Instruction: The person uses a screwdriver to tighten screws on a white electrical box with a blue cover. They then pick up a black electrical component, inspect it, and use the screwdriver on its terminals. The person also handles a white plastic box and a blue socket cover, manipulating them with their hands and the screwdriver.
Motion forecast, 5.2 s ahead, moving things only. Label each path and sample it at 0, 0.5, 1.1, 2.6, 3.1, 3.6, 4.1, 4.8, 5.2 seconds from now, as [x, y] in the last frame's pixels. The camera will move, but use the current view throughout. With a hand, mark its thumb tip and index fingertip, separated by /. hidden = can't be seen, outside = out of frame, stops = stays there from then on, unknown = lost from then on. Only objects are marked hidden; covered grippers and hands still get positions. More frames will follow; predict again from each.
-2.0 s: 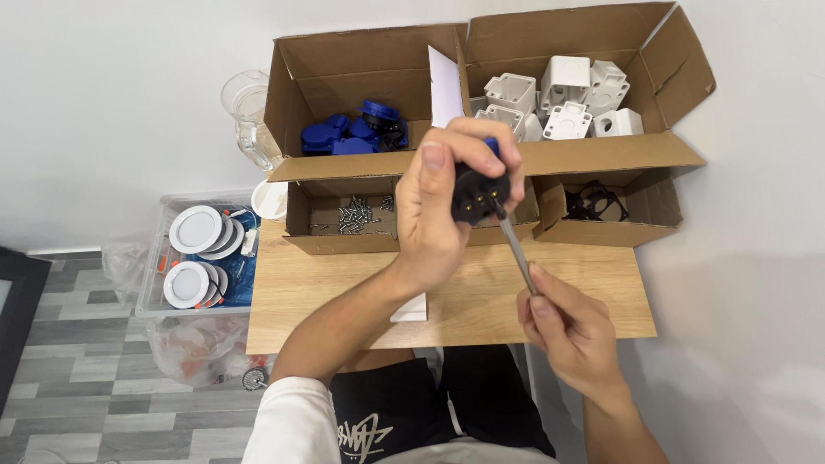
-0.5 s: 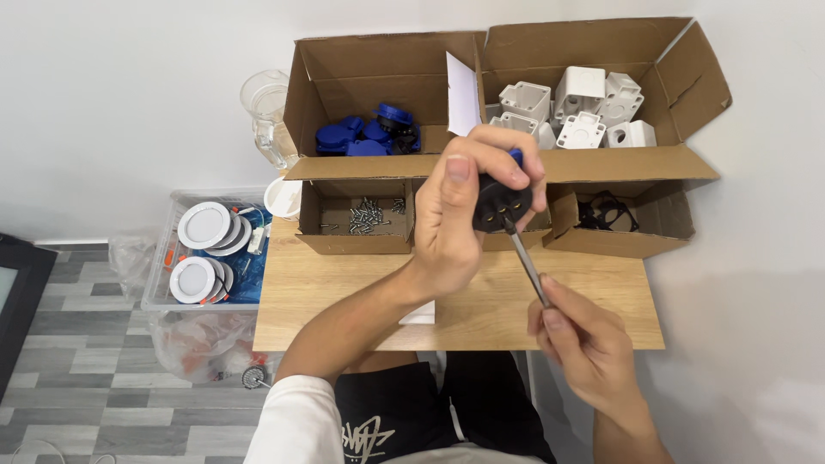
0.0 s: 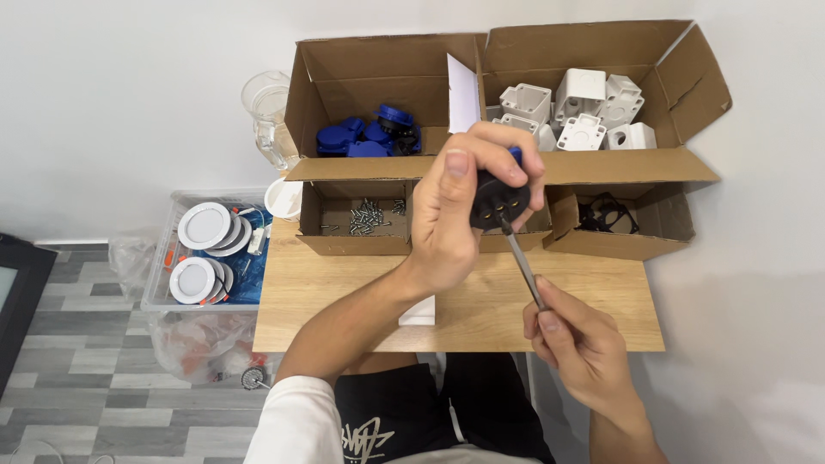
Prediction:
blue socket with hinged cover and black back: [498, 198] [494, 197] [494, 195] [385, 153] [402, 108] [446, 128] [475, 129] [475, 139] [480, 134]
screwdriver with orange and dark handle: [536, 295] [530, 295] [526, 300] [571, 272] [676, 140] [583, 125] [550, 180] [521, 186] [519, 168]
left hand: [463, 158]/[517, 181] [457, 162]/[511, 180] [458, 163]/[513, 181] [328, 119]/[390, 125] [437, 161]/[396, 66] [459, 183]/[419, 95] [465, 163]/[464, 72] [457, 163]/[479, 74] [456, 164]/[480, 73]
right hand: [549, 319]/[543, 280] [542, 318]/[534, 283] [536, 321]/[530, 284] [558, 305]/[546, 293] [605, 111]/[585, 154] [499, 117]/[498, 75] [479, 173]/[501, 99] [464, 170]/[490, 96] [476, 176]/[494, 94]

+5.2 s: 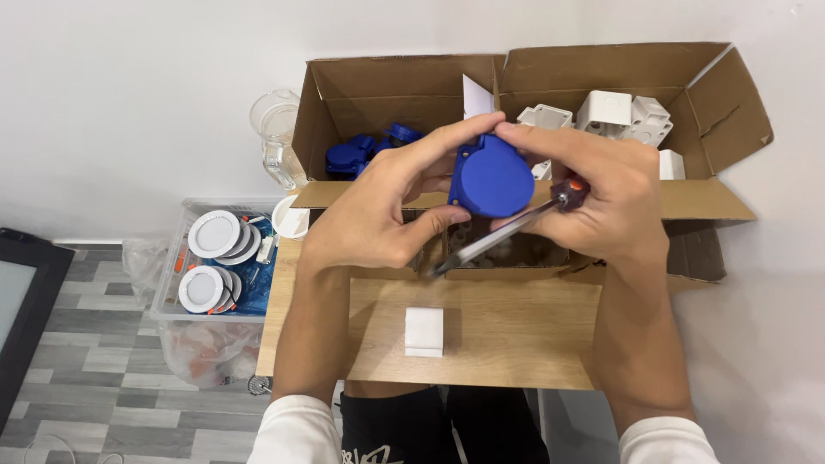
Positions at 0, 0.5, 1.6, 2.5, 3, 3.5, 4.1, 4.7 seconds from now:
blue socket with hinged cover and black back: [492, 178] [513, 194] [507, 199] [500, 199] [501, 200] [492, 218] [483, 207] [493, 196]
screwdriver with orange and dark handle: [535, 214] [641, 137] [631, 150] [617, 160] [570, 203] [578, 234] [569, 241] [586, 237]
left hand: [466, 209]/[495, 117] [496, 232]/[512, 161] [485, 232]/[506, 164] [472, 234]/[497, 160] [478, 243]/[497, 150] [473, 255]/[494, 158] [475, 268]/[486, 162] [498, 264]/[479, 150]
right hand: [487, 221]/[509, 134] [591, 134]/[568, 186] [584, 150]/[579, 198] [571, 171]/[558, 200] [528, 247]/[522, 156] [505, 278]/[519, 160] [495, 258]/[503, 147] [497, 240]/[511, 140]

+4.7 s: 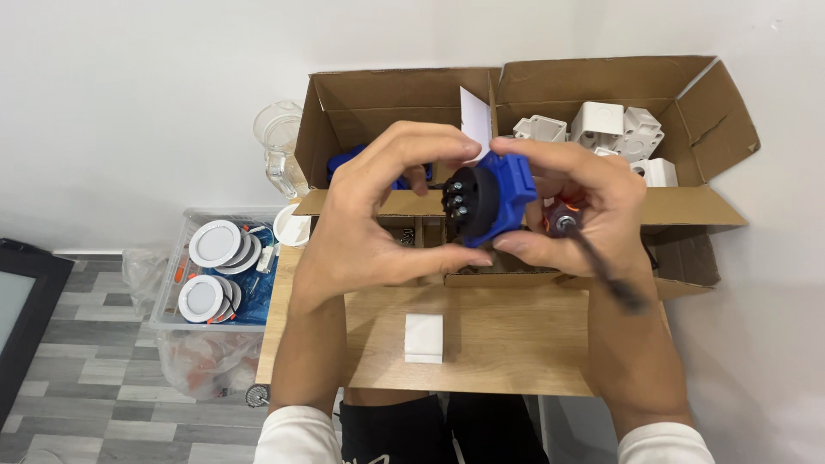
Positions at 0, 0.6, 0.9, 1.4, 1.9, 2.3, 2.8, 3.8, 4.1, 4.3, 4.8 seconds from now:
blue socket with hinged cover and black back: [487, 200] [478, 194] [476, 194] [481, 181] [483, 183] [476, 184] [481, 175] [507, 204] [500, 195] [476, 182] [466, 184]
screwdriver with orange and dark handle: [577, 238] [581, 223] [592, 225] [587, 204] [601, 216] [591, 223] [543, 229] [612, 237] [588, 248] [569, 254] [546, 282]
left hand: [493, 264]/[473, 155] [465, 220]/[462, 168] [478, 256]/[470, 142] [478, 220]/[476, 160] [485, 234]/[472, 140] [477, 214]/[455, 144] [470, 199]/[496, 168] [507, 219]/[496, 175] [488, 215]/[487, 163] [479, 203]/[473, 136] [483, 198]/[461, 123]
right hand: [492, 242]/[505, 147] [512, 206]/[497, 150] [514, 207]/[509, 153] [520, 213]/[513, 135] [504, 226]/[520, 148] [495, 224]/[514, 134] [468, 221]/[512, 127] [532, 230]/[496, 147] [513, 217]/[511, 128] [495, 213]/[517, 138] [479, 206]/[509, 173]

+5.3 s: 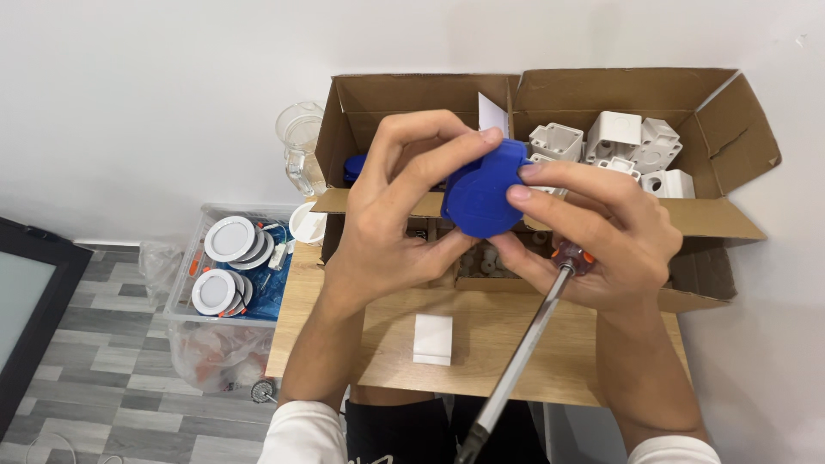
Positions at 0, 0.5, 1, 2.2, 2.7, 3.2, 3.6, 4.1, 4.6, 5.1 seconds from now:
blue socket with hinged cover and black back: [485, 191] [421, 155] [421, 156] [421, 156] [421, 156] hidden hidden hidden hidden hidden
screwdriver with orange and dark handle: [556, 290] [469, 304] [420, 348] [454, 278] [669, 182] [659, 181] [656, 172] [627, 164] [639, 178] [638, 207]
white plastic electrical box: [433, 339] [433, 339] [421, 348] [421, 296] [547, 178] [534, 169] [536, 164] [523, 165] [536, 177] [524, 188]
left hand: [499, 197]/[490, 133] [453, 189]/[431, 112] [428, 162]/[417, 117] [391, 112]/[380, 109] [508, 241]/[510, 128] [521, 230]/[504, 124] [518, 232]/[508, 135] [491, 201]/[504, 189] [501, 236]/[490, 141] [495, 257]/[475, 115]
right hand: [496, 215]/[520, 198] [448, 285]/[446, 271] [415, 378]/[444, 347] [441, 331]/[415, 303] [563, 235]/[600, 210] [547, 237]/[583, 207] [552, 215]/[578, 135] [553, 214]/[537, 112] [540, 229]/[552, 122] [520, 238]/[556, 151]

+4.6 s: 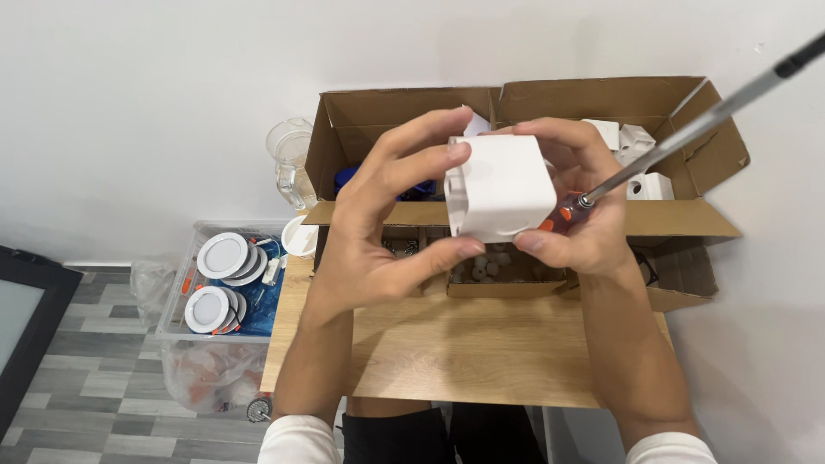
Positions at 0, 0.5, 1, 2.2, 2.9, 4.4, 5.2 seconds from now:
screwdriver with orange and dark handle: [608, 184] [609, 211] [593, 218] [590, 201] [577, 214] [597, 225] [599, 234]
white plastic electrical box: [500, 187] [491, 197] [484, 189] [485, 189] [476, 188] [485, 214] [490, 217]
left hand: [479, 242]/[464, 154] [476, 263]/[452, 130] [469, 236]/[456, 149] [479, 247]/[461, 149] [478, 236]/[440, 125] [476, 257]/[470, 178] [480, 265]/[467, 172]
right hand: [519, 235]/[526, 134] [502, 245]/[530, 161] [503, 250]/[527, 129] [511, 260]/[523, 123] [487, 243]/[514, 155] [508, 271]/[523, 143] [507, 272]/[528, 148]

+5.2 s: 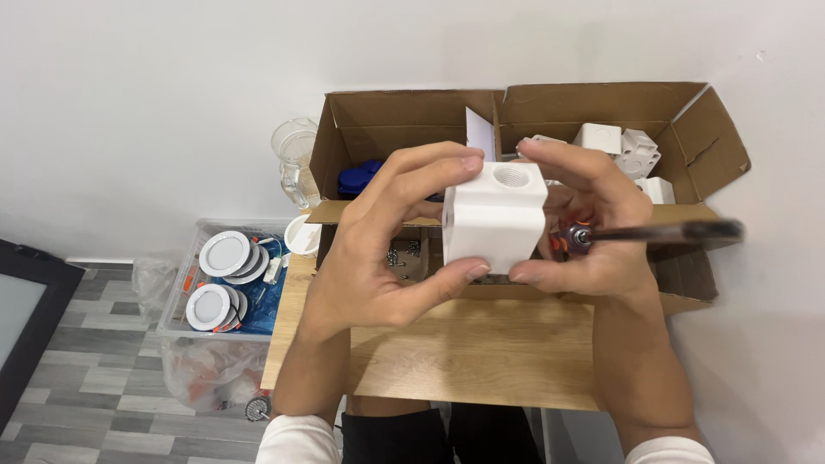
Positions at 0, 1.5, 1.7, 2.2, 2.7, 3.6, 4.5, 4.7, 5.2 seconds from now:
screwdriver with orange and dark handle: [602, 235] [595, 251] [603, 250] [599, 258] [592, 253] [597, 218] [618, 147] [591, 159] [439, 334]
white plastic electrical box: [495, 217] [494, 209] [493, 207] [484, 213] [493, 204] [504, 176] [580, 170] [574, 163] [574, 163]
left hand: [485, 263]/[473, 171] [488, 268]/[477, 184] [482, 272]/[466, 156] [458, 243]/[460, 155] [472, 249]/[466, 152] [473, 222]/[467, 148] [489, 246]/[478, 169] [492, 257]/[478, 185] outside/[429, 428]
right hand: [511, 272]/[533, 149] [520, 283]/[541, 153] [511, 279]/[544, 154] [495, 287]/[538, 151] [503, 254]/[537, 149] [516, 228]/[555, 124] [587, 162]/[611, 130] [593, 163]/[598, 146] [453, 341]/[439, 332]

